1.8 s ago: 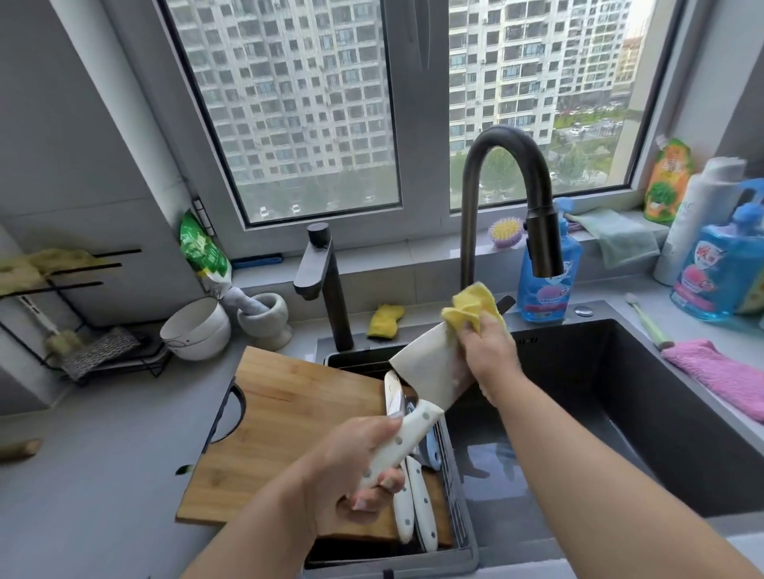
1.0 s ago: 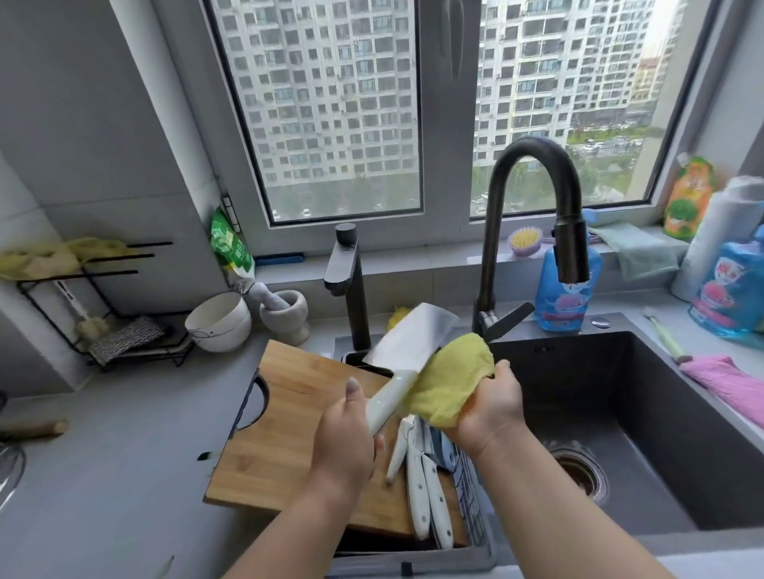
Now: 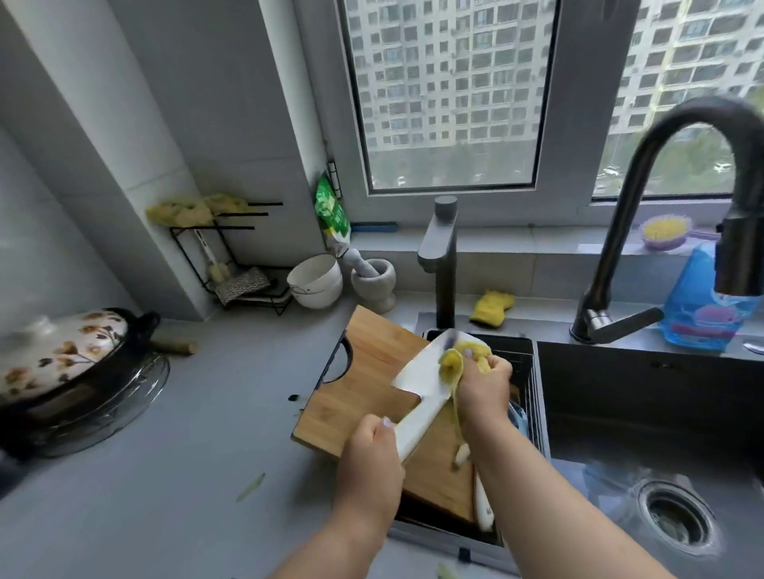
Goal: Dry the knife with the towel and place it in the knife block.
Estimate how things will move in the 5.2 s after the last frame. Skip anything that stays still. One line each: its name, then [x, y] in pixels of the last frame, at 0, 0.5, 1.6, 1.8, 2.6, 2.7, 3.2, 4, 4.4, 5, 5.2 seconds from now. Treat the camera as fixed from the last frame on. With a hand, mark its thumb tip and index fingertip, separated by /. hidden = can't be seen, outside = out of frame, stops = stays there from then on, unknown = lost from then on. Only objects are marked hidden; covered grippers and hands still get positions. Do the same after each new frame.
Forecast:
white-handled cleaver: [427, 392] [359, 359] outside hidden outside outside outside outside outside hidden hidden
yellow towel: [460, 362] [402, 402] stops
left hand: [381, 418]/[397, 440] [362, 402]/[369, 404] outside unknown
right hand: [472, 349]/[481, 357] [376, 381]/[383, 333] outside outside outside outside outside outside outside [315, 359]/[302, 381] [436, 371]/[421, 390]

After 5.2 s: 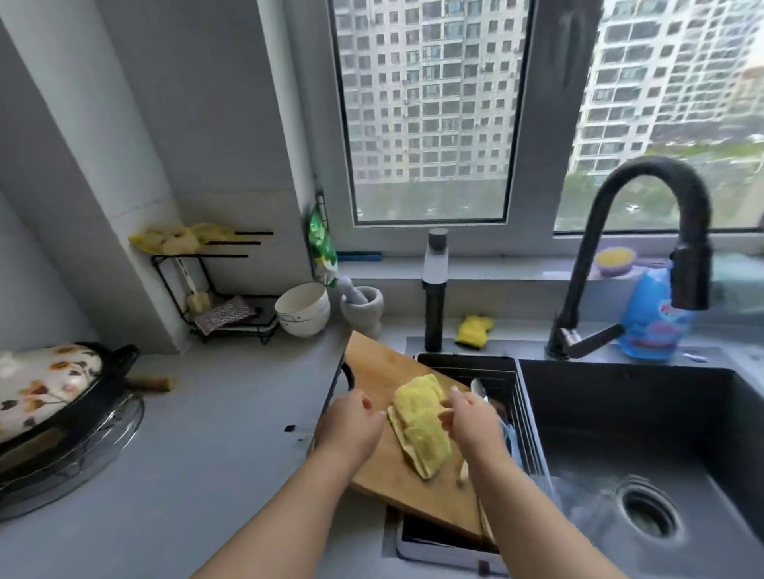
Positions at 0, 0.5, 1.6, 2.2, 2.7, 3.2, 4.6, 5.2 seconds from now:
white-handled chef's knife: [480, 394] [480, 394] [503, 435] [491, 420] [495, 437] [500, 385] [496, 384] [532, 396]
yellow towel: [421, 423] [440, 424] [578, 415] [581, 417] [583, 423] [564, 410] [524, 350] [532, 349]
left hand: [382, 404]/[374, 406] [445, 417]/[411, 402] [508, 464]/[485, 459] [503, 455]/[492, 452] [488, 472]/[490, 469] [487, 420]/[471, 411] [472, 387]/[476, 390] [498, 406]/[511, 426]
right hand: [451, 388]/[438, 408] [531, 408]/[524, 418] [623, 395]/[582, 378] [626, 395]/[582, 380] [629, 402]/[586, 386] [607, 385]/[554, 373] [565, 333]/[521, 325] [539, 337]/[541, 342]

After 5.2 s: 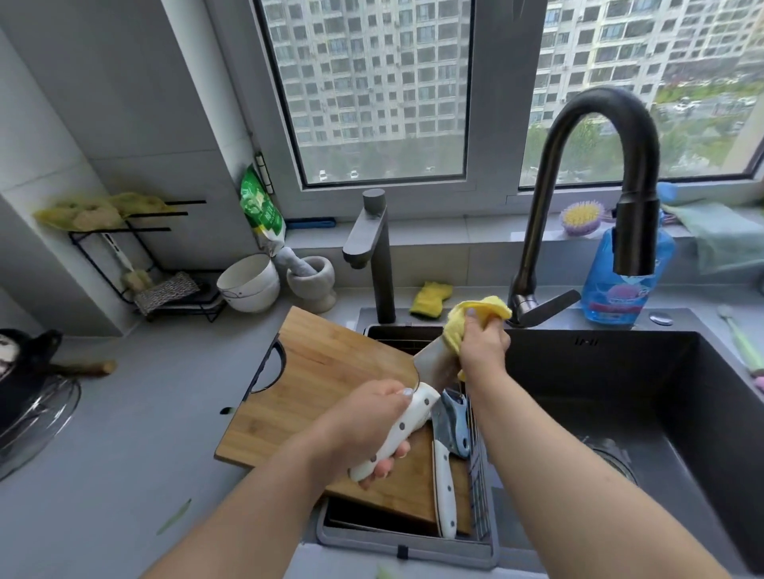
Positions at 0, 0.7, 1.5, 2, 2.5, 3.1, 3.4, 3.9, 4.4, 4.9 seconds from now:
white-handled chef's knife: [427, 384] [379, 379] [245, 392] [116, 421] outside outside hidden hidden hidden hidden
yellow towel: [473, 320] [404, 360] [340, 398] stops
left hand: [406, 390]/[417, 413] [361, 395]/[377, 422] [259, 413]/[261, 426] [131, 411]/[155, 431] outside outside unknown
right hand: [475, 308]/[483, 313] [398, 344]/[396, 348] [339, 349]/[344, 360] [156, 445]/[131, 395] outside unknown

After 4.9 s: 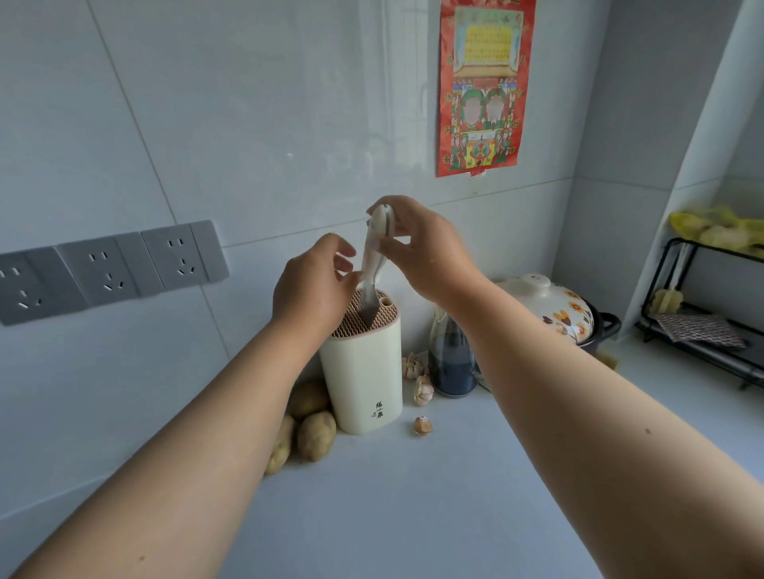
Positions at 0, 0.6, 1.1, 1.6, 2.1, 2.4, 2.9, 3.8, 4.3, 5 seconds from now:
white-handled chef's knife: [374, 263] [360, 289] [361, 292] [361, 292] hidden hidden hidden hidden hidden hidden
left hand: [362, 270]/[353, 257] [343, 335]/[345, 326] [435, 385]/[440, 386] [722, 507]/[724, 511] outside outside outside unknown
right hand: [371, 238]/[372, 214] [356, 285]/[355, 264] [460, 339]/[467, 322] outside outside outside unknown

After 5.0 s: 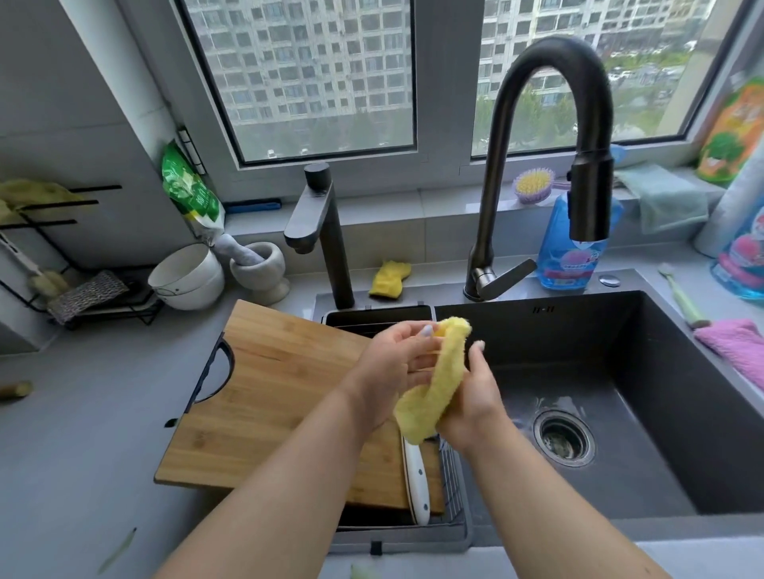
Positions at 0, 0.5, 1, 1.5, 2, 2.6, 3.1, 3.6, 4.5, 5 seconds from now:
white-handled cleaver: [413, 466] [412, 426] [409, 413] [383, 371] [376, 384] [377, 345] [363, 407] [366, 395] [283, 402] outside
yellow towel: [436, 382] [507, 374] [493, 374] [448, 359] [420, 320] [444, 334] [379, 315] [421, 310] [347, 365] [278, 403]
left hand: [435, 336]/[443, 332] [434, 452]/[413, 453] [414, 428]/[401, 432] [382, 412]/[376, 385] [373, 431]/[381, 408] [360, 407]/[354, 356] [370, 418]/[397, 395] [344, 479]/[384, 437] [265, 424]/[295, 480] [73, 526]/[85, 539]
right hand: [476, 340]/[413, 344] [565, 362]/[514, 341] [550, 359]/[500, 341] [479, 327]/[428, 334] [414, 314]/[416, 304] [427, 299]/[405, 279] [366, 319]/[379, 285] [431, 286]/[422, 298] [348, 336]/[326, 362] [152, 434]/[153, 395]

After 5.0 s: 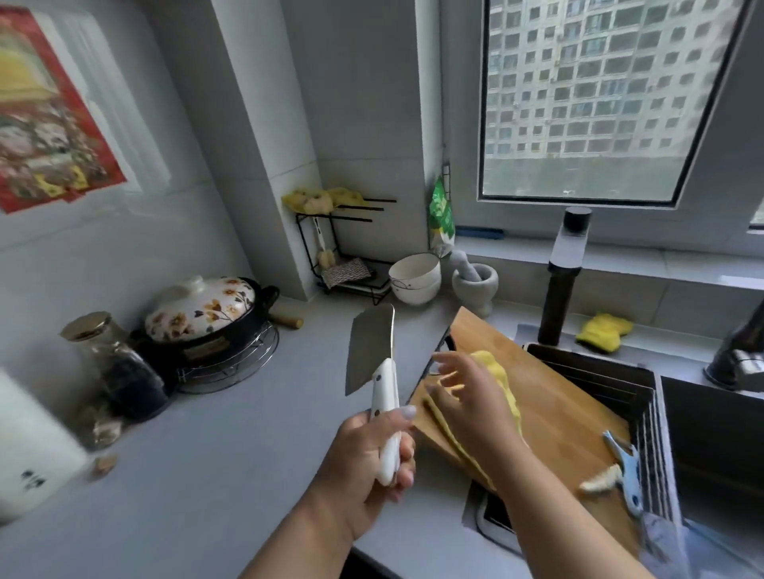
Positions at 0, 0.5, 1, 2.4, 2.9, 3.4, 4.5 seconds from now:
white-handled cleaver: [378, 376] [184, 418] outside outside outside outside outside
left hand: [420, 414]/[407, 428] [168, 377]/[208, 463] outside outside outside outside [226, 347]/[224, 344]
right hand: [427, 382]/[430, 354] [212, 418]/[186, 389] outside outside outside outside [286, 306]/[248, 332]

